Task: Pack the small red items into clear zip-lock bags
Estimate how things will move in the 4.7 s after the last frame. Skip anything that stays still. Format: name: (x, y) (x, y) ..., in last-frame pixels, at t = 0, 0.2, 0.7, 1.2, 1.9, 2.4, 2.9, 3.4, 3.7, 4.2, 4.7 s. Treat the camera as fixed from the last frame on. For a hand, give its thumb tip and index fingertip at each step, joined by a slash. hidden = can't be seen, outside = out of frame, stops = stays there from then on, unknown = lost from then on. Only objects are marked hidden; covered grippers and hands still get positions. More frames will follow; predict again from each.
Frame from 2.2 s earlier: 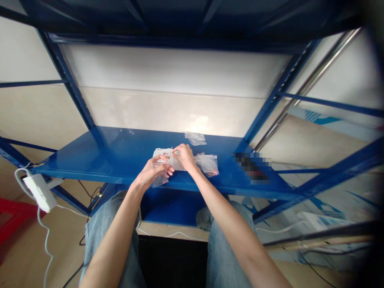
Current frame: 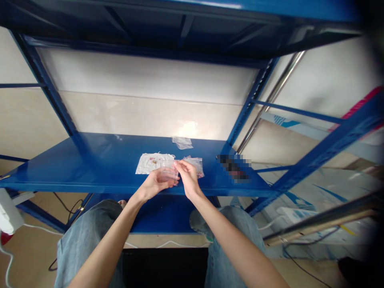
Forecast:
clear zip-lock bag: (169, 174) (167, 176) (163, 177) (165, 183) (174, 185) (199, 161) (194, 162) stops
clear zip-lock bag: hidden hidden hidden hidden hidden hidden hidden hidden (179, 140) (166, 161) hidden
left hand: (177, 183)/(176, 173) (165, 164)/(167, 169) (159, 163)/(162, 169) (163, 169)/(163, 174) (168, 168)/(169, 181) (157, 164)/(163, 174) (139, 159)/(145, 167) (154, 164)/(152, 175) (152, 166)/(150, 176) (166, 172)/(160, 153) (161, 176)/(169, 172)
right hand: (174, 162)/(175, 168) (172, 164)/(174, 170) (170, 165)/(170, 172) (165, 170)/(170, 178) (174, 167)/(179, 172) (205, 149)/(203, 149) (177, 157)/(172, 153) (178, 143)/(176, 139) (178, 141)/(179, 141) (175, 163)/(170, 161) (161, 180)/(154, 180)

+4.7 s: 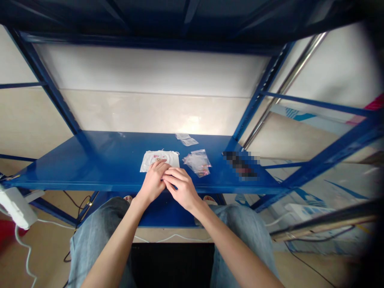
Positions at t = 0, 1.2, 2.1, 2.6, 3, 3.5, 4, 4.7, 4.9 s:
clear zip-lock bag: hidden (144, 166) (150, 180) (142, 176) (144, 178) (147, 180) (143, 179) (146, 180) (147, 180)
left hand: (166, 175)/(174, 170) (152, 161)/(152, 162) (165, 168)/(165, 172) (151, 161)/(149, 163) (153, 163)/(152, 166) (158, 167)/(158, 172) (153, 163)/(153, 166) (155, 164)/(155, 168) (156, 166)/(155, 169)
right hand: (166, 180)/(159, 180) (169, 158)/(162, 151) (155, 161)/(153, 165) (159, 153)/(158, 154) (159, 154)/(159, 155) (154, 148)/(152, 149) (159, 156)/(158, 157) (158, 158)/(157, 161) (159, 159)/(159, 161)

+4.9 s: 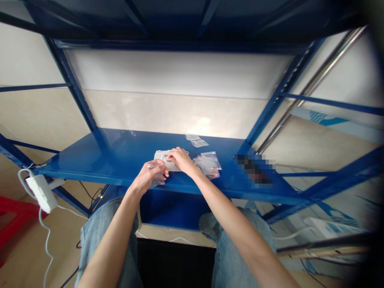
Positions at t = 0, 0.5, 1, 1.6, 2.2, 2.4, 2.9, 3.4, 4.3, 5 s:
clear zip-lock bag: (157, 178) (158, 178) (161, 181) (183, 179) (179, 180) (182, 178) (184, 181) (185, 187) (192, 189) (178, 190)
left hand: (166, 164)/(165, 167) (170, 167)/(168, 168) (176, 170)/(175, 173) (187, 181)/(189, 170) (178, 165)/(178, 172) (178, 165)/(177, 172) (181, 168)/(180, 174) (186, 173)/(187, 180) (189, 175)/(189, 185) (175, 176)/(175, 182)
right hand: (168, 158)/(168, 161) (167, 148)/(166, 147) (166, 162)/(166, 164) (189, 160)/(189, 161) (189, 168)/(189, 166) (189, 167)/(190, 171) (188, 169)/(187, 172) (185, 172)/(187, 177) (195, 172)/(194, 179) (180, 174)/(181, 184)

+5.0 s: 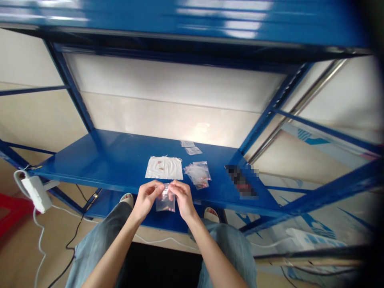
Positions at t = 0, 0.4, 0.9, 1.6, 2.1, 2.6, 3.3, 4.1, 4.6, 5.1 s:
clear zip-lock bag: (166, 199) (164, 201) (169, 201) (189, 253) (174, 267) (169, 280) (163, 280) (203, 208) (197, 173) (197, 173)
left hand: (164, 186)/(165, 191) (166, 191)/(167, 194) (167, 189)/(169, 197) (161, 242)/(166, 221) (165, 272)/(166, 263) (167, 283)/(166, 279) (162, 268)/(162, 275) (156, 237)/(160, 238) (138, 219)/(134, 240) (157, 242)/(139, 249)
right hand: (169, 184)/(169, 194) (167, 191)/(169, 196) (174, 195)/(179, 200) (199, 242)/(200, 243) (181, 264)/(181, 259) (167, 281)/(169, 275) (169, 278)/(176, 270) (208, 197)/(207, 199) (206, 157)/(202, 149) (194, 153)/(190, 152)

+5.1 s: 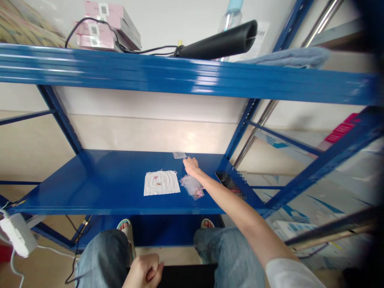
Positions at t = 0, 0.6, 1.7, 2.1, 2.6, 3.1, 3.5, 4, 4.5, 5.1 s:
clear zip-lock bag: (187, 162) (170, 254) hidden hidden hidden (147, 193) (140, 181) (142, 185) (144, 190) (145, 187)
left hand: (165, 264)/(147, 277) (162, 265)/(161, 236) outside outside (160, 269)/(164, 269) (157, 192)/(154, 191) (150, 170)/(150, 166) (151, 175)/(151, 173) (156, 179)/(157, 180) (151, 174)/(153, 173)
right hand: (187, 166)/(183, 165) (180, 245)/(179, 252) outside outside outside (163, 184)/(159, 184) (156, 174)/(154, 177) (158, 176)/(157, 178) (155, 169)/(156, 171) (156, 171)/(154, 173)

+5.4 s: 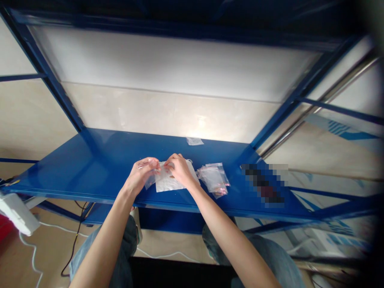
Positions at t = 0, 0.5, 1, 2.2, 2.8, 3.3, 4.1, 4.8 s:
clear zip-lock bag: (151, 178) (154, 185) (151, 181) (153, 183) (152, 170) (172, 178) (217, 175) (191, 171)
left hand: (157, 163)/(159, 163) (170, 174)/(171, 178) (161, 164)/(164, 167) (166, 170)/(169, 171) (167, 167)/(165, 166) (189, 180)/(188, 179) (217, 184)/(212, 174) (185, 159)/(184, 168)
right hand: (167, 165)/(164, 167) (165, 158)/(165, 159) (164, 165)/(164, 167) (166, 160)/(167, 165) (172, 165)/(173, 168) (179, 174)/(174, 175) (218, 154)/(215, 160) (197, 161)/(196, 171)

